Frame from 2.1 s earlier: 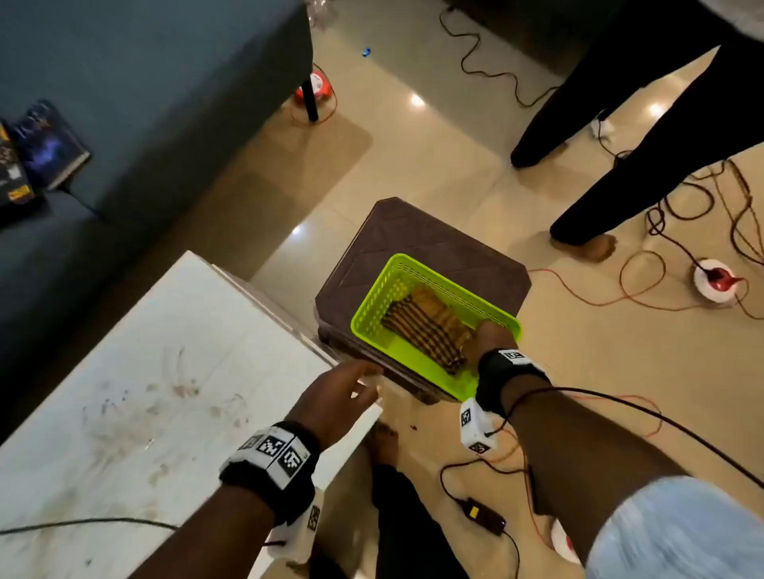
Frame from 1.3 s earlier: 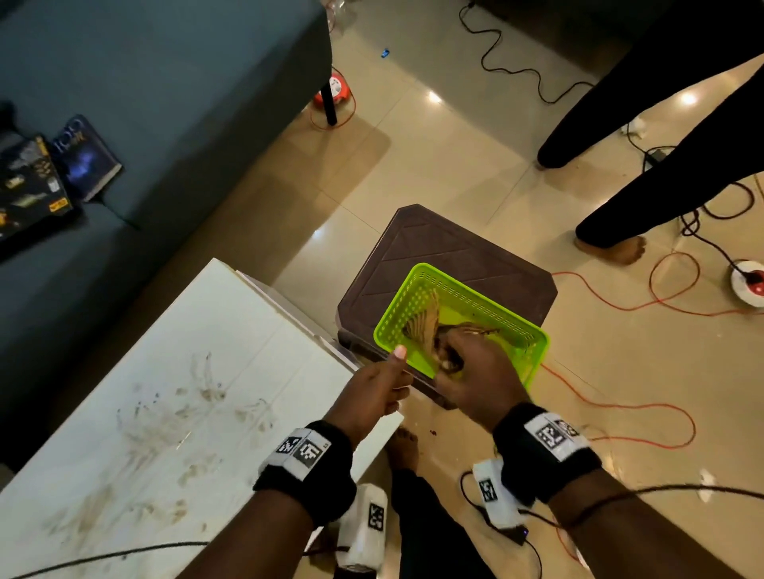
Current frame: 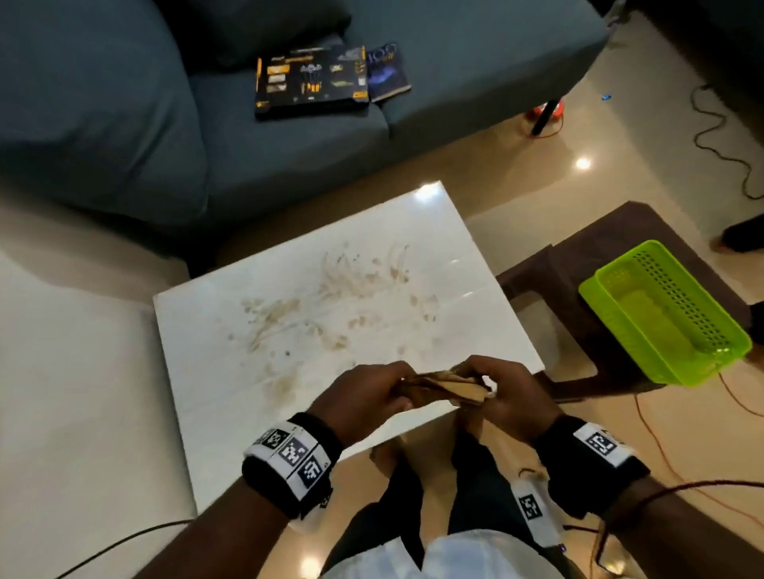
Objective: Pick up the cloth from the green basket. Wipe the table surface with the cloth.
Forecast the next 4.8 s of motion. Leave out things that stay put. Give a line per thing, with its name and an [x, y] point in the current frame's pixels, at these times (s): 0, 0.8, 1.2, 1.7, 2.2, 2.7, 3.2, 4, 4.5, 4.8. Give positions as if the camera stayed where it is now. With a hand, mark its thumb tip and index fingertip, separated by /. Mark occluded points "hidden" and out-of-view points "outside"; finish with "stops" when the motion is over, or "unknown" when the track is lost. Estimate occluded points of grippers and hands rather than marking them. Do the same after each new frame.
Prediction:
brown checked cloth: [446, 386] [486, 366] [483, 361] [487, 328] [454, 328] [476, 333] [469, 366] [437, 376] [371, 396] [385, 366]
left hand: [413, 399]/[414, 387] [444, 349]/[446, 341] [393, 393]/[397, 403] [373, 414]/[402, 402] [373, 409]/[400, 410] [370, 420]/[397, 405] [375, 420]/[394, 408] [349, 444]/[357, 428] [306, 466]/[328, 455] [293, 467]/[310, 456]
right hand: [450, 402]/[454, 388] [509, 335]/[509, 325] [480, 391]/[463, 362] [474, 352]/[469, 322] [444, 359]/[430, 330] [472, 365]/[454, 332] [484, 399]/[459, 385] [451, 403]/[423, 394] [382, 429]/[352, 415] [392, 399]/[364, 385]

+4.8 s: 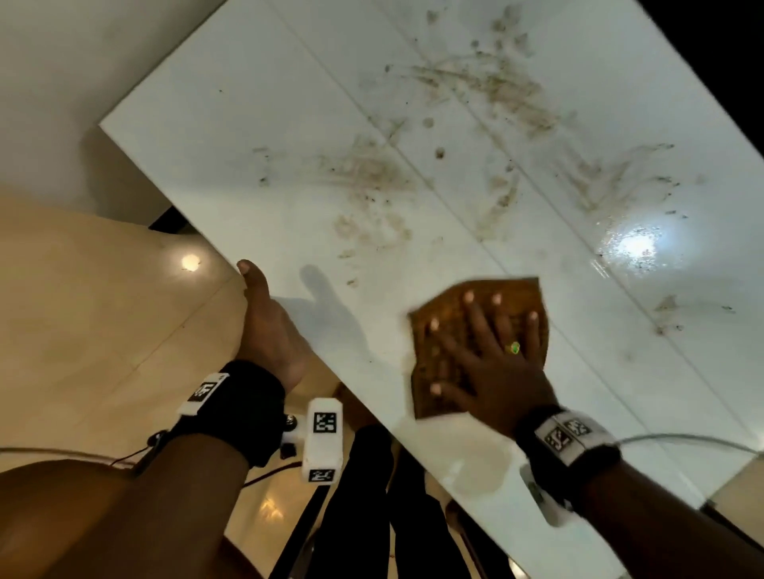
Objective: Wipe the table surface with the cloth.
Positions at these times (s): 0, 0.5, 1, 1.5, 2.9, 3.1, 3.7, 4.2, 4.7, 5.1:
brown checked cloth: [479, 344] [420, 342] [343, 273] [309, 172] [225, 202] [262, 131] [317, 287] [229, 168] [348, 300] [489, 429]
left hand: [254, 257]/[285, 266] [209, 232]/[256, 232] [180, 211]/[247, 213] [173, 199]/[249, 202] unknown
right hand: [434, 384]/[437, 322] [397, 400]/[381, 340] [320, 333]/[304, 269] [272, 228]/[257, 156] [231, 244]/[192, 216] [247, 169]/[228, 132] [315, 338]/[277, 303] [206, 215]/[184, 158] [304, 340]/[309, 281] [444, 443]/[475, 397]

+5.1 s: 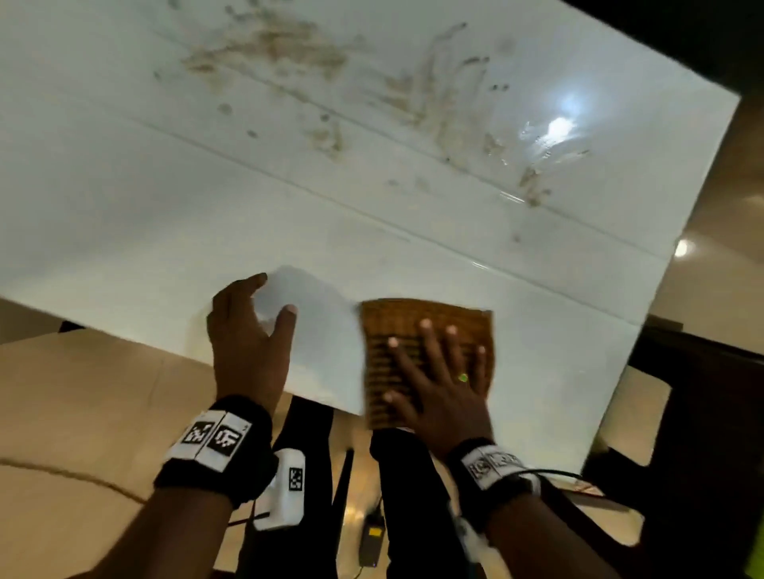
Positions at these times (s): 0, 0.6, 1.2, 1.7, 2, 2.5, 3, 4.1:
brown checked cloth: [426, 362] [467, 339] [514, 293] [471, 275] [543, 245] [483, 247] [435, 261] [408, 202]
left hand: [289, 312]/[264, 279] [360, 290]/[340, 238] [373, 260]/[328, 201] [357, 240]/[312, 182] [293, 222]/[242, 166] [233, 194]/[185, 127] [222, 201]/[176, 140] [185, 199]/[141, 154]
right hand: [393, 393]/[402, 340] [423, 356]/[445, 308] [469, 314]/[491, 269] [420, 296]/[443, 247] [485, 228]/[537, 202] [433, 232]/[489, 206] [384, 264]/[424, 224] [349, 212]/[389, 174]

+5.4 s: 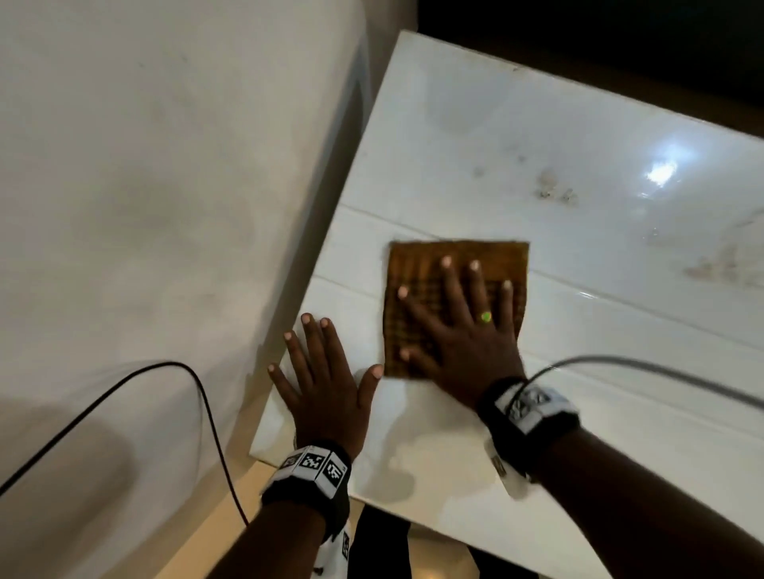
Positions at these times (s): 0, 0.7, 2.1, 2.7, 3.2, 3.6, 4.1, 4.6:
brown checked cloth: [456, 309] [471, 328] [442, 114] [590, 194] [652, 232] outside outside outside
left hand: [376, 361]/[325, 328] [375, 360]/[331, 334] [439, 253]/[381, 221] [519, 275]/[476, 234] [516, 276]/[476, 231] [518, 280]/[476, 233] [524, 279]/[478, 230] [729, 332]/[676, 278]
right hand: [410, 347]/[415, 290] [454, 385]/[431, 321] [398, 163]/[393, 100] [552, 233]/[553, 173] [606, 265]/[612, 203] [717, 195]/[761, 139] outside outside

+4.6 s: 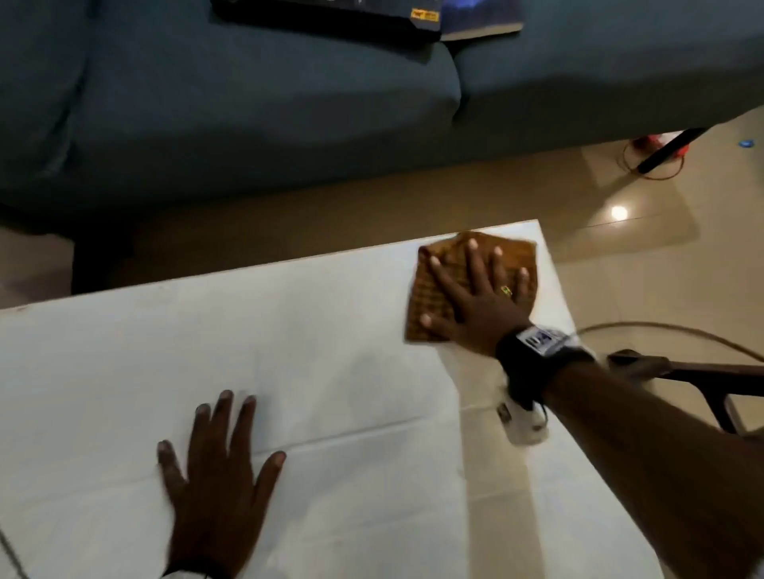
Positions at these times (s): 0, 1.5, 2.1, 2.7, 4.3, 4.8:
brown checked cloth: [472, 288] [463, 294] [498, 269] [429, 281] [129, 428] [460, 385]
left hand: [277, 453]/[247, 410] [411, 452]/[315, 364] [408, 448]/[312, 364] [388, 445]/[318, 362] outside unknown
right hand: [424, 319]/[436, 261] [418, 337]/[420, 274] [439, 302]/[460, 239] [375, 316]/[410, 249] [86, 513]/[80, 412] [417, 445]/[429, 351]

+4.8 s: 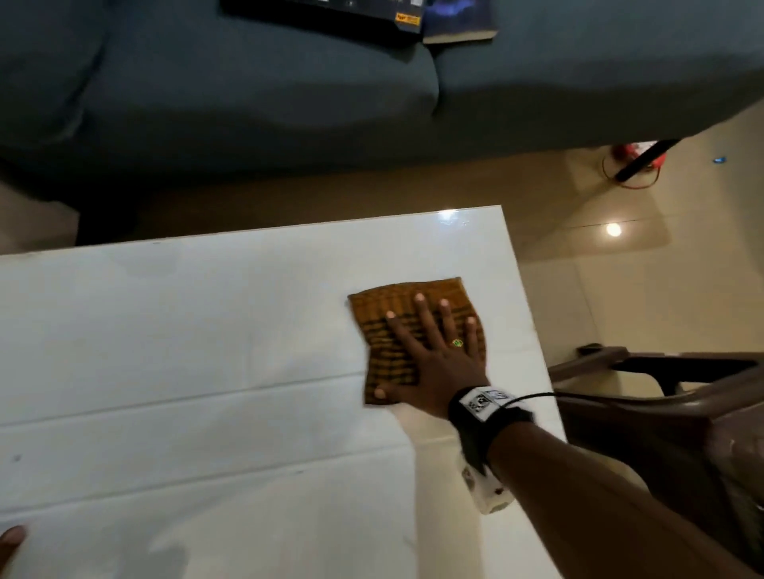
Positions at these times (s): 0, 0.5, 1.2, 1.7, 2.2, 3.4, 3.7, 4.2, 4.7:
brown checked cloth: [419, 340] [463, 374] [59, 450] outside [121, 542] outside outside outside outside
right hand: [377, 391]/[393, 310] [409, 414]/[445, 345] outside/[38, 420] outside outside/[83, 537] outside/[281, 551] outside/[24, 577] outside outside

